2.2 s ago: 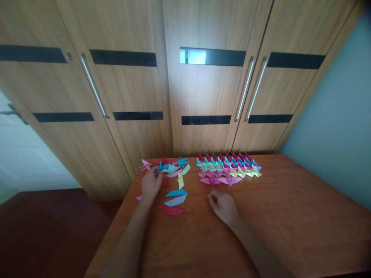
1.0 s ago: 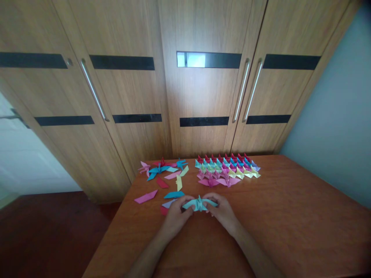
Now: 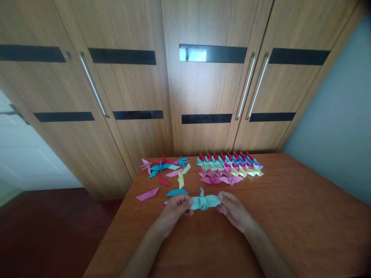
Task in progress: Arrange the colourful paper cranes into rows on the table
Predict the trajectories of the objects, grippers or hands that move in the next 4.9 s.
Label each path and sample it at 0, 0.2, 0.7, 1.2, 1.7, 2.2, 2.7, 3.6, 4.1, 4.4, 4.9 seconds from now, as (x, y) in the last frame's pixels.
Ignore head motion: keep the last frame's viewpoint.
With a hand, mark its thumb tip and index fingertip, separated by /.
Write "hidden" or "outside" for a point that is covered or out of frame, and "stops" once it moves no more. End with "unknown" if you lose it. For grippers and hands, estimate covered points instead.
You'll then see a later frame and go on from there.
mint green paper crane: (203, 202) (204, 201) (199, 195) (206, 198) (254, 183) (250, 180) (248, 179) (248, 178) (247, 178) (247, 178) (250, 180)
left hand: (193, 201)/(193, 208) (192, 199)/(192, 206) (192, 196)/(191, 202) (199, 205)/(198, 209) (200, 206)/(200, 212) (200, 206)/(200, 212) (200, 207)/(199, 212) (199, 206)/(199, 212) (200, 207)/(199, 212) (199, 208)/(200, 212) (161, 171)/(161, 170)
right hand: (219, 195)/(220, 204) (220, 193)/(221, 201) (220, 191)/(221, 198) (211, 202)/(211, 206) (257, 190)/(259, 191) (252, 184)/(254, 187) (252, 184)/(253, 186) (250, 182)/(253, 184) (250, 180)/(252, 182) (250, 180)/(253, 182) (219, 195)/(220, 201)

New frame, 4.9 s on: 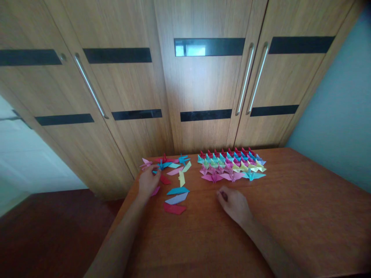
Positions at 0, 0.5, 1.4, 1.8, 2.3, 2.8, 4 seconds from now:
blue paper crane: (162, 166) (162, 164) (208, 187) (206, 194) (205, 199) (210, 196) (208, 190)
left hand: (160, 170)/(161, 169) (164, 162)/(164, 161) (204, 190)/(208, 190) (195, 187)/(195, 180) (205, 201)/(204, 206) (201, 199)/(201, 201) (203, 193)/(202, 202)
right hand: (220, 192)/(222, 198) (217, 198)/(218, 203) (208, 191)/(207, 195) (210, 195)/(209, 203) (208, 200)/(208, 205) (221, 194)/(220, 199) (214, 194)/(214, 197)

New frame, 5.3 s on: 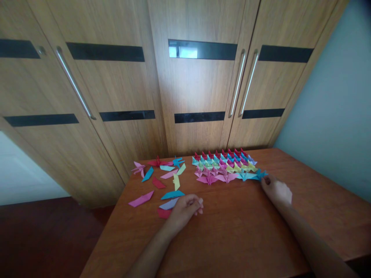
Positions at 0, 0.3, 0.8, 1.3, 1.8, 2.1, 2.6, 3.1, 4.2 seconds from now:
red paper crane: (158, 163) (158, 163) (158, 163) (158, 163) (162, 162) (165, 157) (205, 195) (205, 198) (210, 206)
left hand: (203, 200)/(203, 209) (204, 200)/(203, 209) (187, 187)/(188, 192) (159, 164)/(156, 160) (159, 160)/(157, 164) (159, 156)/(157, 158) (202, 200)/(205, 201) (198, 195)/(199, 189) (205, 205)/(204, 209)
right hand: (263, 179)/(265, 183) (263, 180)/(265, 181) (225, 190)/(223, 192) (209, 202)/(208, 206) (210, 200)/(208, 205) (209, 200)/(208, 204) (212, 197)/(210, 204) (212, 195)/(211, 202) (218, 204)/(217, 205)

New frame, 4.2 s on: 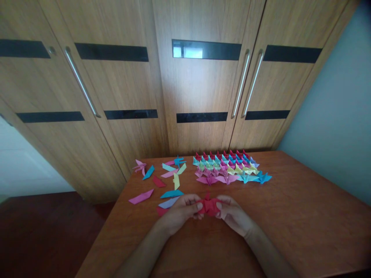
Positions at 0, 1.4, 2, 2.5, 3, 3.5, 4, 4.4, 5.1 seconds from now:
red paper crane: (209, 206) (205, 197) (215, 187) (216, 186) (220, 185) stops
blue paper crane: (178, 161) (178, 161) (178, 161) (178, 161) (178, 161) (178, 161) (181, 160) (182, 159) (202, 203)
left hand: (203, 205)/(202, 209) (201, 198)/(199, 205) (200, 197)/(199, 203) (197, 195)/(198, 202) (180, 181)/(181, 184) (171, 163)/(170, 159) (181, 161)/(182, 160) (180, 159)/(182, 157) (200, 204)/(200, 190)
right hand: (217, 205)/(215, 206) (211, 200)/(210, 205) (224, 188)/(225, 192) (223, 188)/(225, 191) (203, 198)/(205, 205) (201, 201)/(204, 209) (201, 200)/(204, 207) (201, 198)/(205, 207) (206, 195)/(206, 199)

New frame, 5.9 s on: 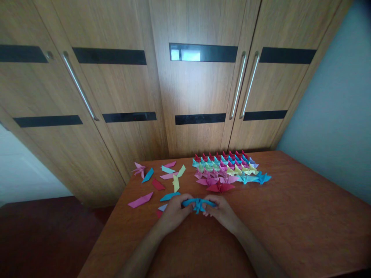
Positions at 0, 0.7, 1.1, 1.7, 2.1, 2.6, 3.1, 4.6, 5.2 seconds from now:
blue paper crane: (198, 205) (201, 200) (199, 194) (204, 200) (243, 190) (241, 187) stops
left hand: (195, 204)/(196, 207) (191, 199)/(191, 203) (189, 195)/(187, 203) (199, 203)/(197, 212) (201, 204)/(199, 214) (201, 205)/(199, 213) (201, 205)/(199, 213) (199, 208)/(200, 211) (171, 182)/(172, 183)
right hand: (202, 204)/(202, 209) (217, 192)/(219, 201) (218, 188)/(218, 197) (211, 202)/(211, 207) (249, 195)/(251, 196) (246, 192)/(248, 194) (247, 190)/(250, 193) (242, 189)/(246, 193) (218, 203)/(220, 209)

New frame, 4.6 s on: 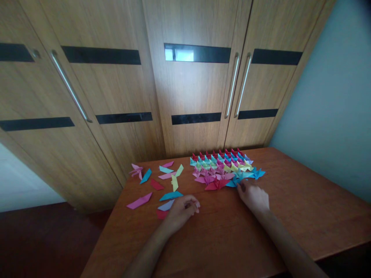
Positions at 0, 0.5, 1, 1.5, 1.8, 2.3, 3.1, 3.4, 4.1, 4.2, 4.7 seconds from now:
pink paper crane: (137, 170) (137, 170) (137, 170) (149, 165) (188, 179) (200, 200) (197, 205) (199, 206) (200, 201) stops
left hand: (198, 205)/(199, 208) (170, 181)/(171, 182) (138, 169)/(139, 174) (151, 168)/(152, 168) (182, 188)/(187, 186) (191, 198)/(193, 192) (195, 203)/(196, 209) (195, 203)/(197, 208) (193, 199)/(191, 206) (193, 200)/(192, 207) (192, 202)/(192, 207)
right hand: (239, 185)/(242, 189) (216, 199)/(219, 206) (209, 204)/(213, 212) (209, 204)/(212, 212) (207, 196)/(207, 201) (205, 194)/(204, 197) (201, 202)/(201, 209) (204, 200)/(203, 208) (208, 196)/(210, 204) (208, 198)/(208, 203) (210, 198)/(207, 201)

